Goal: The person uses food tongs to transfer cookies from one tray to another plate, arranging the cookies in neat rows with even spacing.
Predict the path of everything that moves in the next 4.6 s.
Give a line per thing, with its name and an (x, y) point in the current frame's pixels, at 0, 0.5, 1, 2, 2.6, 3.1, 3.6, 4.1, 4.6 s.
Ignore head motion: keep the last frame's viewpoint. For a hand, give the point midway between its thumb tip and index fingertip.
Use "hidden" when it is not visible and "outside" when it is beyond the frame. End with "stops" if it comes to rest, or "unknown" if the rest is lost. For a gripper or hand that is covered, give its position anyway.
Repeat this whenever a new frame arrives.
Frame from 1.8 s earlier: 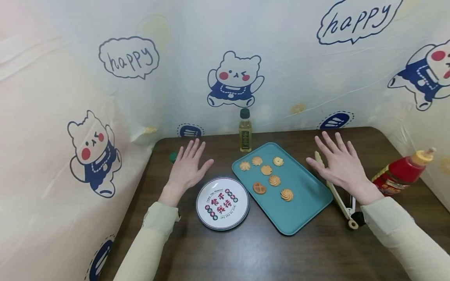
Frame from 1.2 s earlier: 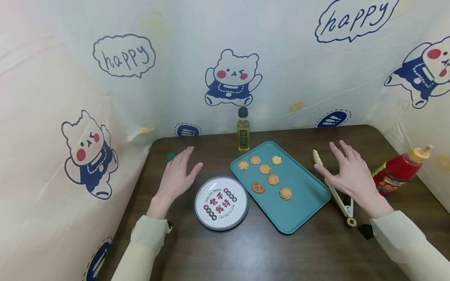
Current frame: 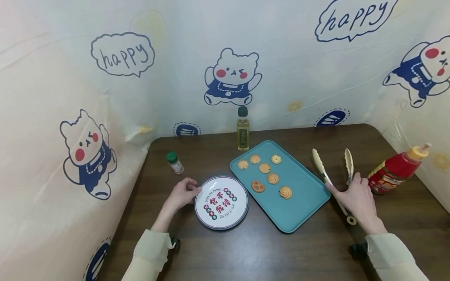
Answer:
metal food tongs with cream tips: (339, 183) (339, 183) (340, 184) (341, 171) (325, 167) (310, 168) (305, 173) stops
right hand: (337, 181) (333, 187) (334, 186) (333, 170) (316, 166) (303, 165) (297, 169) stops

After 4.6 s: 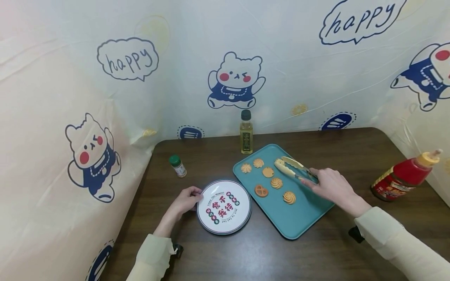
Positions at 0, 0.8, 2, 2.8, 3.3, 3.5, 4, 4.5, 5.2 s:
metal food tongs with cream tips: (307, 177) (286, 174) (243, 196) (242, 197) (245, 195) (252, 190) (272, 170) (284, 165) (281, 170)
pale yellow round cookie: (280, 162) (258, 162) (215, 189) stops
right hand: (301, 176) (279, 175) (236, 197) (238, 199) (240, 197) (246, 192) (267, 172) (279, 168) (275, 172)

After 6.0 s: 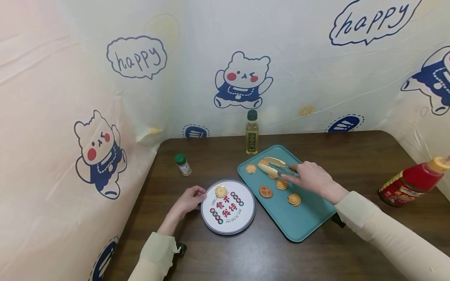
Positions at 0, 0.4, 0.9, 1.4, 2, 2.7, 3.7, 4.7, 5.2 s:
metal food tongs with cream tips: (288, 171) (287, 172) (283, 172) (267, 180) (261, 196) (261, 197) (264, 193) (276, 175) (276, 176)
golden round swirl cookie: (264, 162) (263, 163) (257, 162) (241, 172) (235, 190) stops
right hand: (282, 177) (281, 175) (276, 174) (263, 184) (257, 198) (256, 198) (259, 194) (271, 177) (269, 178)

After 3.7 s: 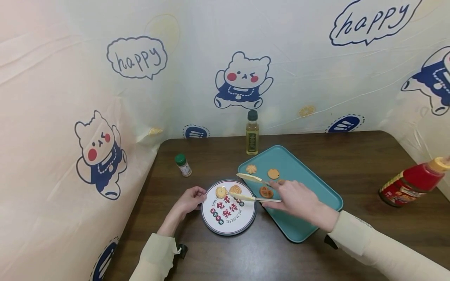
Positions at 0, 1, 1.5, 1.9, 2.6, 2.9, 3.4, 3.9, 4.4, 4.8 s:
metal food tongs with cream tips: (264, 193) (277, 176) (276, 176) (275, 177) (275, 177) (271, 179) (252, 193) (241, 208) stops
golden flower-shaped cookie: (251, 169) (251, 169) (251, 169) (251, 168) (252, 168) (246, 170) (225, 186) (214, 204) (212, 207) (211, 208)
right hand: (260, 195) (271, 178) (269, 178) (268, 179) (270, 179) (265, 180) (249, 195) (237, 212) stops

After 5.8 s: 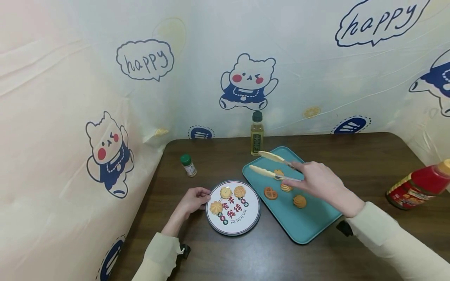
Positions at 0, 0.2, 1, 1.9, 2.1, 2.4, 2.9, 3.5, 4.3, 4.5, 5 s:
metal food tongs with cream tips: (285, 170) (298, 173) (301, 180) (300, 180) (299, 180) (295, 178) (278, 185) (260, 205) (257, 208) stops
golden scalloped cookie: (278, 173) (278, 173) (278, 173) (278, 173) (276, 172) (271, 171) (253, 177) (235, 200) (232, 205) stops
right hand: (281, 174) (293, 175) (296, 182) (296, 182) (295, 182) (289, 182) (272, 187) (255, 207) (252, 211) stops

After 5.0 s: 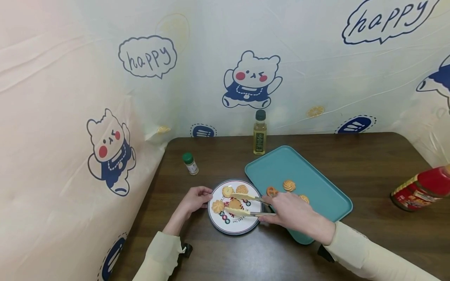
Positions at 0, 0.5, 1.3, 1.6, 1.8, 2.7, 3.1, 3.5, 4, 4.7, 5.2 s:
metal food tongs with cream tips: (259, 208) (261, 202) (296, 186) (307, 189) (315, 191) (317, 195) (317, 195) (316, 194) (304, 191) (283, 202) (279, 207)
golden ridged swirl cookie: (289, 186) (289, 186) (289, 186) (289, 186) (289, 186) (289, 186) (290, 183) (289, 182) (275, 180) (254, 195) (251, 201)
right hand: (254, 210) (256, 203) (292, 187) (301, 190) (308, 192) (312, 197) (313, 197) (312, 196) (299, 195) (279, 206) (274, 211)

